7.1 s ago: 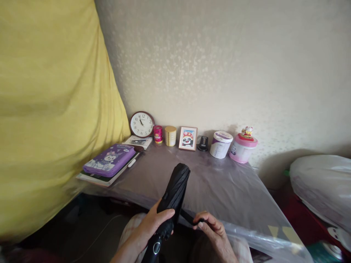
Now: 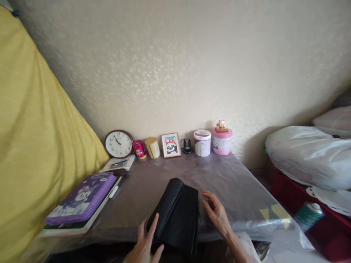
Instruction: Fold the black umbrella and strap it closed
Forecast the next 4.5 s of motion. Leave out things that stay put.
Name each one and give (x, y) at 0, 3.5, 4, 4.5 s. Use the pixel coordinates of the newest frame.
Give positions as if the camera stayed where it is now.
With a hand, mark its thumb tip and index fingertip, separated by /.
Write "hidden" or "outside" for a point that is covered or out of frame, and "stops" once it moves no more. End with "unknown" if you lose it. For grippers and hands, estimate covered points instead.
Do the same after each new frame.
black folding umbrella: (175, 215) (181, 195) (180, 201) (188, 203)
right hand: (205, 201)/(203, 195) (207, 201)/(208, 204) unknown

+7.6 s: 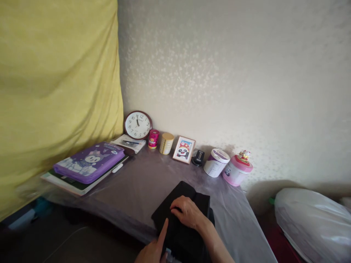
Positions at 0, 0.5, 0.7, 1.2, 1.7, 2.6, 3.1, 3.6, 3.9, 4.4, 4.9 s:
left hand: (163, 255)/(166, 220) (163, 254)/(165, 220) (163, 253)/(164, 220) (162, 253)/(164, 221) (161, 254)/(164, 221) (161, 252)/(164, 222) (159, 254)/(174, 228) (158, 250)/(170, 225) (157, 252)/(168, 225) (158, 251)/(166, 224) (159, 250)/(165, 225)
right hand: (173, 208)/(170, 208) (196, 185)/(193, 184) (212, 197)/(207, 192) (212, 221)/(201, 217) (206, 204)/(201, 203) (175, 194)/(172, 193) (174, 193)/(171, 193) (173, 193)/(171, 192) (171, 202)/(169, 205) (184, 189)/(182, 184) (181, 215)/(174, 212)

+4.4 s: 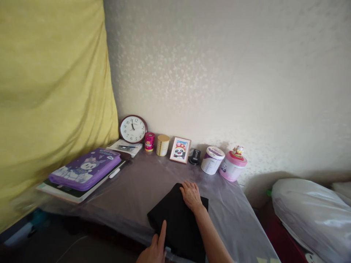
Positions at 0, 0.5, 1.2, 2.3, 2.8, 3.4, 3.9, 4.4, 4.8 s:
right hand: (181, 188)/(180, 184) (178, 212)/(172, 210) (211, 227)/(201, 226) (170, 195)/(167, 194) (168, 196)/(166, 195) (172, 206)/(168, 206) (178, 193)/(175, 190) (206, 201)/(203, 199) (208, 215)/(205, 214)

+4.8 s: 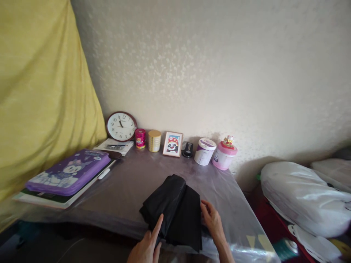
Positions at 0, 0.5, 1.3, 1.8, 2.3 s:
right hand: (201, 204)/(199, 203) (193, 204)/(192, 204) (179, 187)/(181, 182) (170, 185)/(175, 180) (170, 187)/(172, 181)

